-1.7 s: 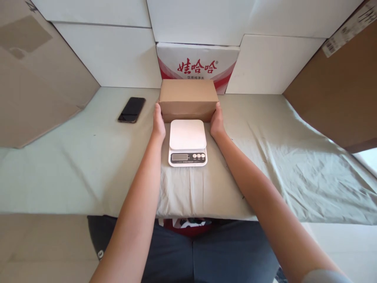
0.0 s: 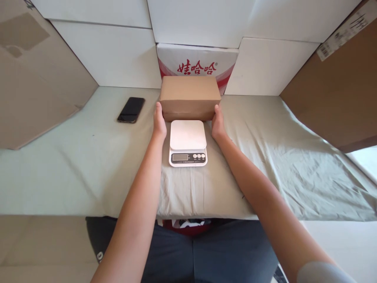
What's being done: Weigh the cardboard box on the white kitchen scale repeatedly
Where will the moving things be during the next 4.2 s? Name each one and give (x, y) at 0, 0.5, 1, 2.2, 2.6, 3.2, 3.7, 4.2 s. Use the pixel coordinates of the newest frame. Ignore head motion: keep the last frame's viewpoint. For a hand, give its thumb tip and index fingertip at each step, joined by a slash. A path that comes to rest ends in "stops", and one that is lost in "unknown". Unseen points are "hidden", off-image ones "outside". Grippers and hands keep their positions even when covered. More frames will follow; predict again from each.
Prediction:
small brown cardboard box: (190, 98) (194, 100) (195, 116) stops
left hand: (155, 102)/(168, 101) (138, 113)/(165, 105) (146, 134)/(168, 125) (139, 132)/(161, 119) (139, 134)/(161, 122) (133, 135)/(152, 119) (117, 118)/(144, 109) (136, 131)/(153, 115)
right hand: (215, 105)/(211, 96) (225, 116)/(221, 99) (223, 136)/(222, 120) (224, 135)/(224, 121) (224, 134)/(222, 119) (227, 133)/(228, 117) (237, 134)/(235, 114) (236, 132)/(230, 115)

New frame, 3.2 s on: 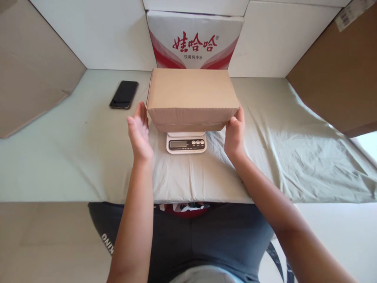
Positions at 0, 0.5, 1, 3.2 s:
small brown cardboard box: (192, 100) (192, 100) (192, 100) (190, 87)
left hand: (126, 119)/(146, 102) (108, 102)/(138, 92) (129, 114)/(147, 98) (131, 102)/(158, 95)
right hand: (229, 117)/(229, 99) (239, 116)/(238, 95) (238, 114)/(232, 97) (238, 99)/(217, 86)

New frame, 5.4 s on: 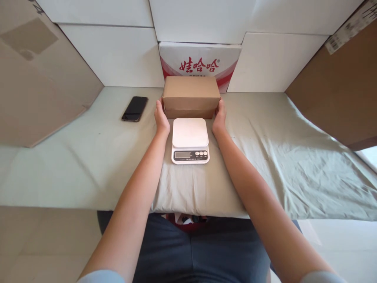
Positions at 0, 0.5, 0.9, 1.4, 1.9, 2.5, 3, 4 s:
small brown cardboard box: (191, 97) (191, 97) (191, 96) (187, 92) (193, 116) stops
left hand: (156, 98)/(166, 97) (157, 99)/(169, 99) (158, 99)/(170, 101) (137, 102)/(159, 99) (147, 131)/(163, 120) (150, 133)/(164, 121) (139, 132)/(152, 116) (136, 128)/(148, 115)

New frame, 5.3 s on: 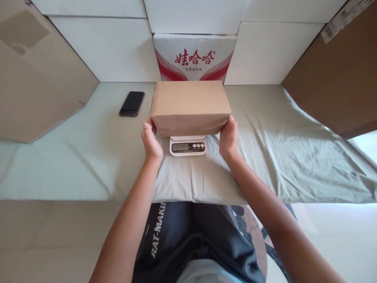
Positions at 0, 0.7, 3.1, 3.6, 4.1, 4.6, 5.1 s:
small brown cardboard box: (190, 108) (191, 108) (187, 91) (187, 90) (187, 76) (189, 100) (189, 107)
left hand: (142, 123)/(158, 113) (142, 124)/(159, 112) (149, 92)/(162, 90) (153, 95)/(166, 93) (143, 82)/(163, 84) (143, 122)/(158, 112) (145, 128)/(160, 119)

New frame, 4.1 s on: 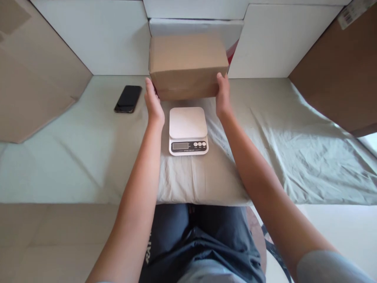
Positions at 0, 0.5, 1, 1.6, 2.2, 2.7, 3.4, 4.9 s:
small brown cardboard box: (188, 68) (190, 94) (190, 103) (190, 103) (191, 103) (191, 103) (191, 104) (186, 82)
left hand: (139, 74)/(162, 77) (139, 120)/(156, 108) (142, 126)/(159, 116) (143, 125)/(157, 115) (133, 124)/(145, 110) (134, 126)/(147, 109) (138, 126)/(152, 110) (148, 89)/(161, 89)
right hand: (219, 68)/(214, 59) (223, 115)/(218, 101) (220, 121)/(216, 108) (221, 121)/(217, 108) (243, 114)/(230, 101) (242, 114)/(226, 102) (238, 114)/(225, 106) (213, 87)/(208, 80)

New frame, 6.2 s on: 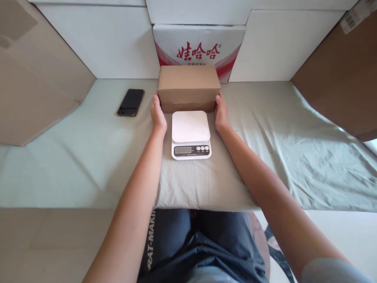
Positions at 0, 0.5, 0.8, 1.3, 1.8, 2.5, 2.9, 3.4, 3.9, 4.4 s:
small brown cardboard box: (188, 88) (188, 78) (194, 74) (194, 106) stops
left hand: (153, 92)/(164, 92) (152, 93)/(161, 88) (149, 113)/(159, 94) (152, 135)/(159, 120) (154, 134)/(159, 118) (143, 131)/(149, 114) (141, 130)/(150, 112) (140, 130)/(149, 112) (143, 131)/(153, 113) (144, 131)/(154, 114)
right hand: (216, 96)/(211, 89) (218, 91)/(213, 79) (235, 105)/(230, 80) (228, 134)/(225, 112) (229, 132)/(226, 111) (248, 124)/(248, 102) (242, 125)/(240, 106) (241, 123)/(234, 106) (240, 124)/(232, 107) (239, 122)/(228, 107)

